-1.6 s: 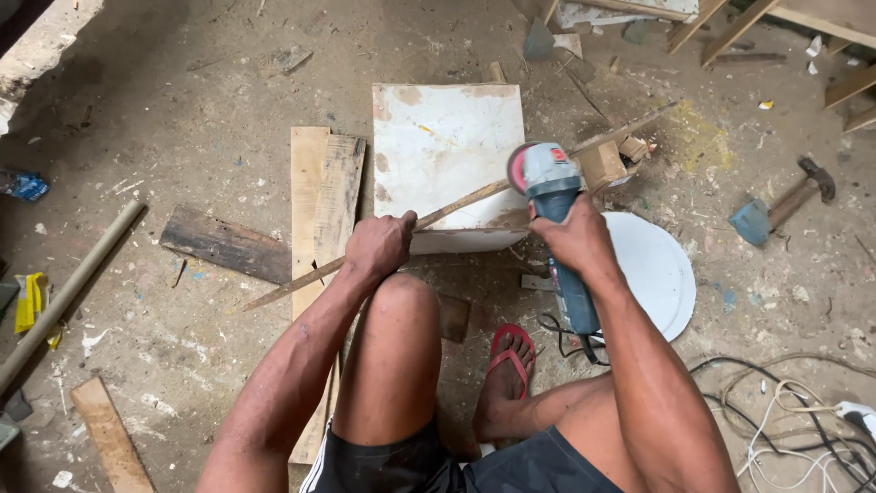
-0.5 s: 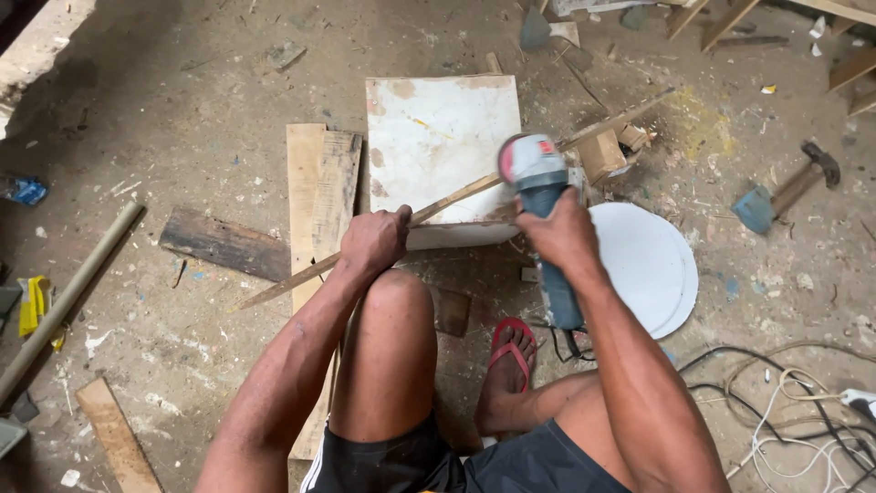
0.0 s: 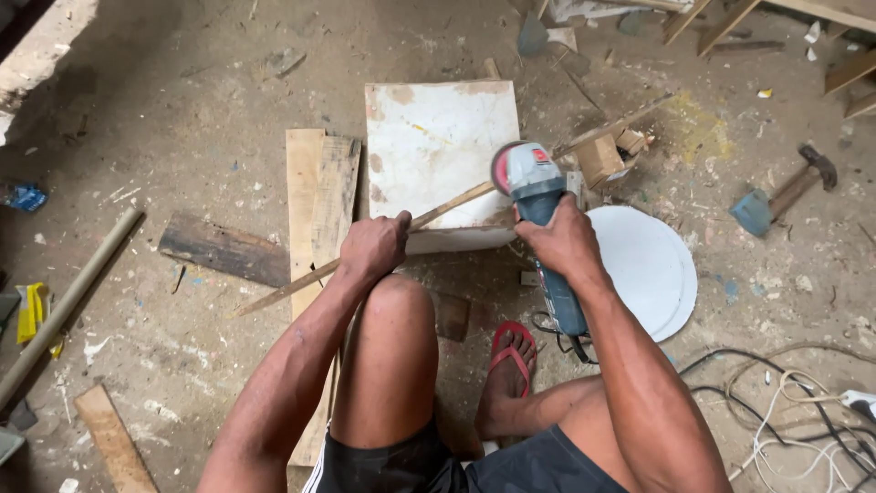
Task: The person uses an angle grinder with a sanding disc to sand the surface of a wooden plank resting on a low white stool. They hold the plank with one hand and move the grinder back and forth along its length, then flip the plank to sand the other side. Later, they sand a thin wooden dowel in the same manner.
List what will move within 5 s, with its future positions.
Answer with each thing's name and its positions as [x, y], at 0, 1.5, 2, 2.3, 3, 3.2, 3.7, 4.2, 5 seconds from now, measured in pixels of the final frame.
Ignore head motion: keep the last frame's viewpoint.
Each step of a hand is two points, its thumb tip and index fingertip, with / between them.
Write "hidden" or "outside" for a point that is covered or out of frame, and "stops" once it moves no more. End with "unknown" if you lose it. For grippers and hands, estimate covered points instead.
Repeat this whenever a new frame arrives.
blue angle grinder: [545, 227] [664, 167] [715, 135] [705, 133] [674, 152] [640, 169] [647, 170] [716, 134] [584, 195]
long notched wooden plank: [454, 203] [451, 203] [447, 201] [447, 202] [442, 204] [446, 204] [445, 206] [447, 201] [435, 205]
left hand: [401, 238]/[401, 230] [395, 235]/[393, 234] [379, 235]/[383, 234] [379, 237]/[384, 232] [380, 234]/[380, 236] [387, 242]/[388, 237] [385, 243]/[384, 239] [379, 233]/[379, 231] [378, 245]/[379, 241]
right hand: [520, 228]/[549, 211] [645, 166]/[660, 156] [703, 122]/[709, 126] [692, 122]/[702, 124] [653, 151]/[671, 137] [611, 172]/[636, 161] [617, 171]/[640, 163] [697, 128]/[710, 125] [550, 199]/[576, 185]

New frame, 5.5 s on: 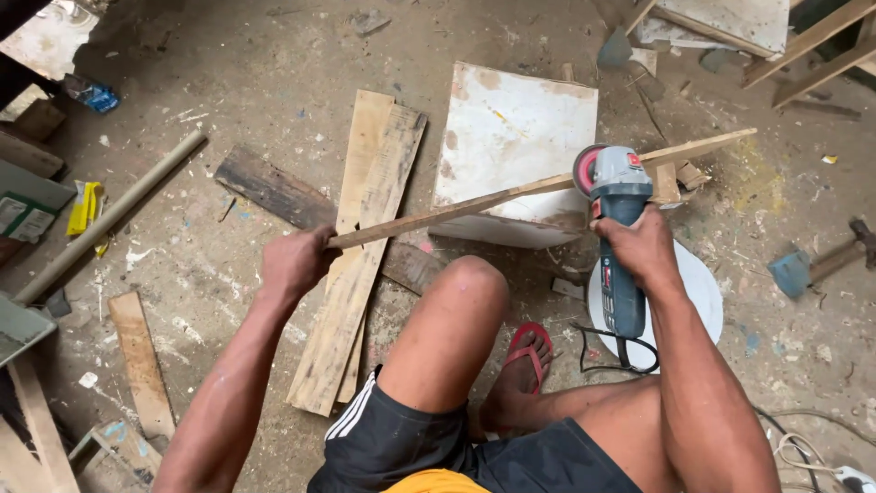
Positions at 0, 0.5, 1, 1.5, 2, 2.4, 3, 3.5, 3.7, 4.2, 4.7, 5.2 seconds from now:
blue angle grinder: [621, 233] [591, 231] [532, 234] [476, 231] [475, 232] [534, 225] [487, 228] [569, 225] [522, 233] [596, 212] [647, 184] [567, 219]
long notched wooden plank: [482, 203] [493, 201] [487, 198] [505, 189] [498, 190] [478, 196] [504, 183] [488, 193] [472, 199] [501, 186] [503, 182] [493, 188]
left hand: [332, 257]/[330, 243] [357, 252]/[355, 241] [363, 243]/[356, 236] [361, 241]/[355, 232] [361, 243]/[355, 232] [362, 240]/[355, 234] [363, 237]/[358, 228] [363, 241]/[356, 237] stops
right hand: [590, 233]/[613, 224] [566, 231]/[593, 223] [509, 238]/[535, 217] [455, 242]/[480, 214] [453, 242]/[476, 212] [502, 236]/[530, 214] [464, 238]/[491, 213] [539, 223]/[571, 207] [485, 239]/[519, 223] [568, 210]/[597, 197] [617, 181]/[644, 179] [541, 223]/[569, 210]

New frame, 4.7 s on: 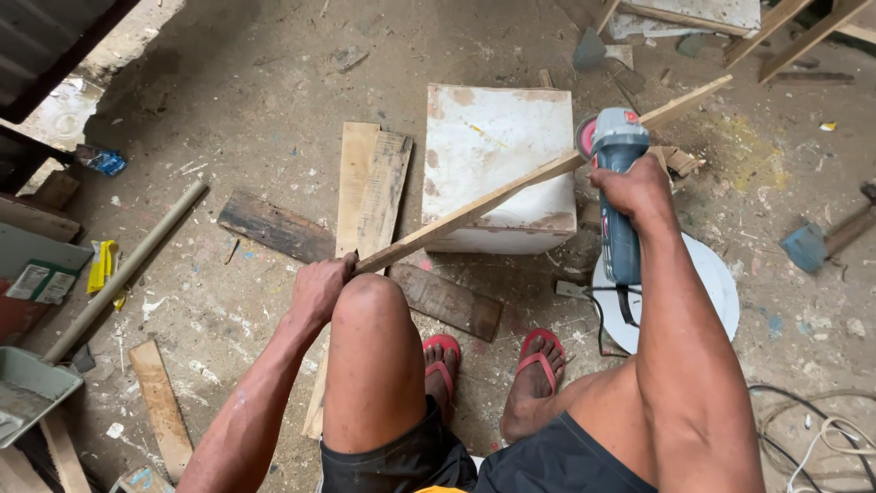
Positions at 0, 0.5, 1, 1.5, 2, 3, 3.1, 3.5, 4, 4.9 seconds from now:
blue angle grinder: [619, 186] [542, 232] [645, 181] [739, 239] [783, 233] [750, 221] [755, 230] [757, 254] [737, 261] [544, 263]
long notched wooden plank: [482, 204] [475, 211] [476, 204] [512, 204] [475, 161] [467, 132] [470, 163] [490, 196] [479, 211] [470, 228]
left hand: [351, 279]/[348, 277] [355, 278]/[347, 277] [354, 274]/[348, 271] [516, 225]/[519, 197] [514, 124]/[494, 95] [473, 134]/[468, 135] [475, 164]/[471, 165] [507, 220]/[514, 231] [451, 230]/[428, 206] [458, 229]/[457, 231]
right hand: [588, 188]/[617, 181] [516, 240]/[544, 223] [617, 175]/[648, 170] [742, 217]/[739, 223] [818, 217]/[794, 197] [773, 203]/[744, 192] [774, 207]/[748, 199] [789, 229]/[760, 217] [744, 242]/[741, 222] [515, 262]/[547, 252]

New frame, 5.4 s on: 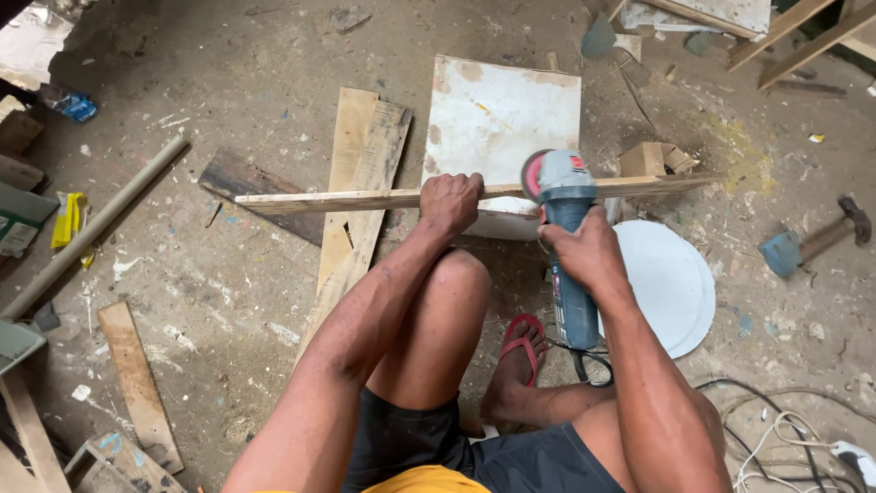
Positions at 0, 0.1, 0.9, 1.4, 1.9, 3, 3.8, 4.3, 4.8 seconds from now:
blue angle grinder: [569, 238] [570, 238] [648, 231] [732, 233] [768, 231] [752, 228] [646, 227] [779, 234] [750, 236]
long notched wooden plank: [482, 192] [482, 190] [475, 189] [474, 190] stops
right hand: [539, 233]/[569, 228] [541, 233]/[576, 225] [619, 224]/[652, 221] [712, 223]/[733, 221] [762, 214]/[768, 221] [739, 214]/[743, 218] [622, 220]/[649, 217] [747, 223]/[779, 230] [731, 222]/[758, 229]

